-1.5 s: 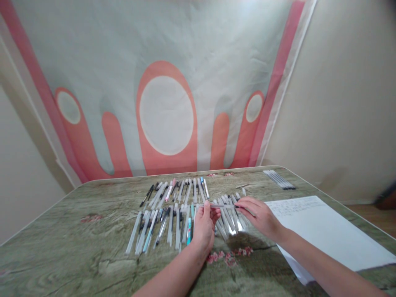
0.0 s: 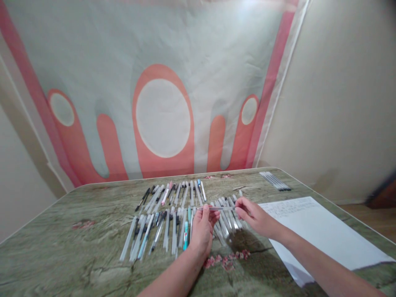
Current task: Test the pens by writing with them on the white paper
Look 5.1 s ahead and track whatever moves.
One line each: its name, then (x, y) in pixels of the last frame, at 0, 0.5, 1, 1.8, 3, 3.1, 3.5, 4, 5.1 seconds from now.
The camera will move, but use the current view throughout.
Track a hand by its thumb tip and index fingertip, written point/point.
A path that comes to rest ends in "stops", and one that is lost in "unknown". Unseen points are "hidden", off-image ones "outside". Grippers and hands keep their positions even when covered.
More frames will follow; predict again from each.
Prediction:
clear pen with black end: (223, 209) (223, 210) (222, 210) (222, 208) (309, 201) (311, 204) (315, 208) (314, 207) (317, 207)
left hand: (208, 206)/(210, 208) (208, 207)/(210, 210) (208, 207)/(211, 209) (207, 206)/(210, 207) (252, 256)/(256, 253) (251, 254)/(255, 253) (252, 255)/(256, 258) stops
right hand: (237, 210)/(237, 211) (237, 209)/(238, 214) (237, 209)/(239, 216) (237, 205)/(240, 220) (292, 202)/(293, 201) (296, 205)/(297, 207) (301, 208)/(305, 213) (300, 208)/(304, 212) (300, 203)/(303, 209)

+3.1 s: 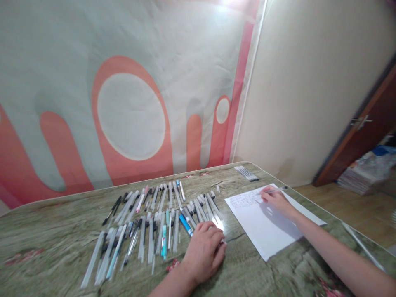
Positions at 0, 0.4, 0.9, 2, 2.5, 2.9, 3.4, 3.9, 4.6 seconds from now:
clear pen with black end: (272, 191) (275, 194) (274, 194) (276, 193) (229, 195) (228, 197) (227, 201) (219, 215) (226, 213)
left hand: (225, 246)/(229, 244) (226, 247)/(229, 249) (226, 246)/(229, 248) (227, 246)/(229, 249) (225, 249)/(226, 250) (225, 248)/(225, 249) (211, 228)/(216, 222) (201, 217)/(204, 217) (195, 212)/(197, 216)
right hand: (262, 194)/(263, 195) (266, 196)/(269, 199) (265, 196)/(268, 199) (265, 192)/(267, 197) (222, 194)/(220, 192) (221, 196)/(219, 192) (215, 197)/(215, 195) (206, 214)/(206, 212) (212, 208)/(204, 201)

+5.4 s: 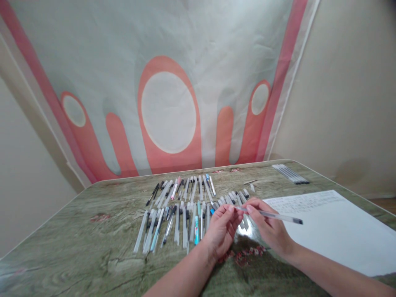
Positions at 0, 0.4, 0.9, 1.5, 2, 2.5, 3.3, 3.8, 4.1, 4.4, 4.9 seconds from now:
clear pen with black end: (270, 215) (270, 215) (269, 215) (268, 214) (267, 213) (261, 187) (241, 212) (245, 229) (240, 223) (230, 214) (222, 210)
clear pen cap: (252, 188) (252, 188) (252, 188) (252, 188) (252, 188) (253, 183) (228, 204) (217, 199) (220, 200) (212, 196) (210, 197)
left hand: (232, 207)/(233, 210) (233, 208)/(233, 211) (233, 208)/(234, 211) (234, 209)/(233, 212) (234, 209)/(234, 211) (225, 199)/(231, 202) (229, 207)/(228, 202) (215, 199)/(214, 196) (222, 203)/(218, 198) (218, 202)/(211, 193) (221, 204)/(209, 194)
right hand: (250, 208)/(244, 211) (250, 208)/(244, 210) (249, 209)/(245, 213) (248, 209)/(245, 212) (247, 209)/(243, 213) (253, 187)/(250, 177) (232, 215)/(225, 201) (234, 222)/(224, 214) (233, 219)/(230, 214) (234, 225)/(227, 215) (235, 222)/(227, 219)

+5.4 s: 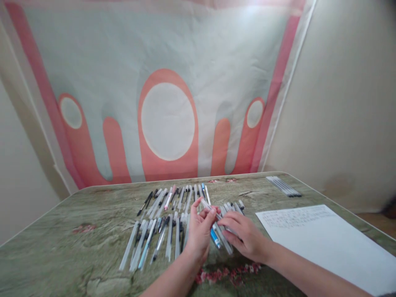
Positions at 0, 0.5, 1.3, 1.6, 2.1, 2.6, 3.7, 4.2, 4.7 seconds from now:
clear pen with black end: (219, 219) (229, 194) (273, 183) (274, 183) (276, 187) stops
clear pen cap: (205, 204) (213, 185) hidden hidden hidden hidden hidden hidden hidden
clear pen with black end: hidden (246, 219) (246, 219) (246, 219) (246, 219) (246, 219) (246, 219) (246, 217) (236, 229)
left hand: (214, 211)/(203, 200) (217, 215)/(201, 197) (231, 240)/(241, 229) (232, 241)/(242, 232) (233, 242)/(241, 235) (233, 243)/(241, 236) (234, 244)/(242, 236) (236, 245)/(244, 236) (235, 226)/(238, 229)
right hand: (226, 234)/(219, 227) (241, 203)/(239, 203) (281, 190)/(282, 192) (280, 188)/(280, 190) (248, 213)/(249, 215) (248, 214)/(250, 217) (254, 213)/(251, 214) (247, 219)/(254, 225) (239, 232)/(245, 238)

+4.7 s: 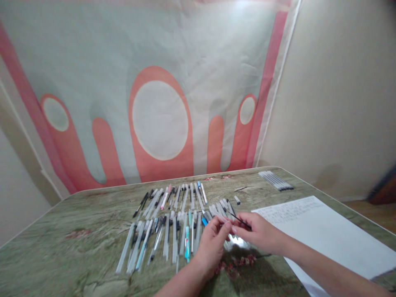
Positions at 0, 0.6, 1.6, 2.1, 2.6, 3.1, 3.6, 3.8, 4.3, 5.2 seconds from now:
clear pen with black end: (228, 226) (200, 210) (215, 212) (213, 212) (215, 213) (214, 213) (215, 212) (216, 212) (215, 212) (216, 215)
left hand: (229, 223)/(232, 225) (206, 209)/(207, 210) (213, 214)/(214, 213) (212, 212)/(213, 212) (212, 213)/(213, 212) (212, 213)/(213, 212) (213, 214)/(213, 213) (214, 214)/(214, 213) (214, 213)/(213, 212) (215, 214)/(216, 217)
right hand: (233, 228)/(239, 234) (240, 217)/(236, 220) (255, 204)/(243, 190) (245, 204)/(236, 200) (243, 207)/(238, 208) (244, 202)/(238, 200) (238, 215)/(233, 211) (238, 216)/(232, 213) (238, 216)/(234, 212) (239, 223)/(232, 218)

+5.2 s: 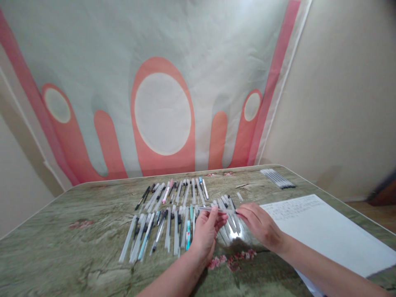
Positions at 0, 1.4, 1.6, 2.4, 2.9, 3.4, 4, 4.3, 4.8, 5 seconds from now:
clear pen with black end: (218, 210) (217, 207) (217, 207) (220, 209) (220, 209) (234, 219) (326, 196) (330, 208) stops
left hand: (217, 208)/(218, 212) (219, 207)/(217, 207) (219, 208)/(218, 207) (221, 210)/(220, 209) (219, 210)/(219, 209) (231, 217)/(237, 218) (254, 253)/(259, 252) (255, 257)/(261, 259) stops
right hand: (241, 218)/(235, 213) (241, 213)/(240, 217) (241, 212)/(239, 211) (241, 211)/(241, 221) (239, 215)/(240, 225) (238, 236)/(228, 212) (305, 195)/(305, 197) (310, 207)/(314, 213) stops

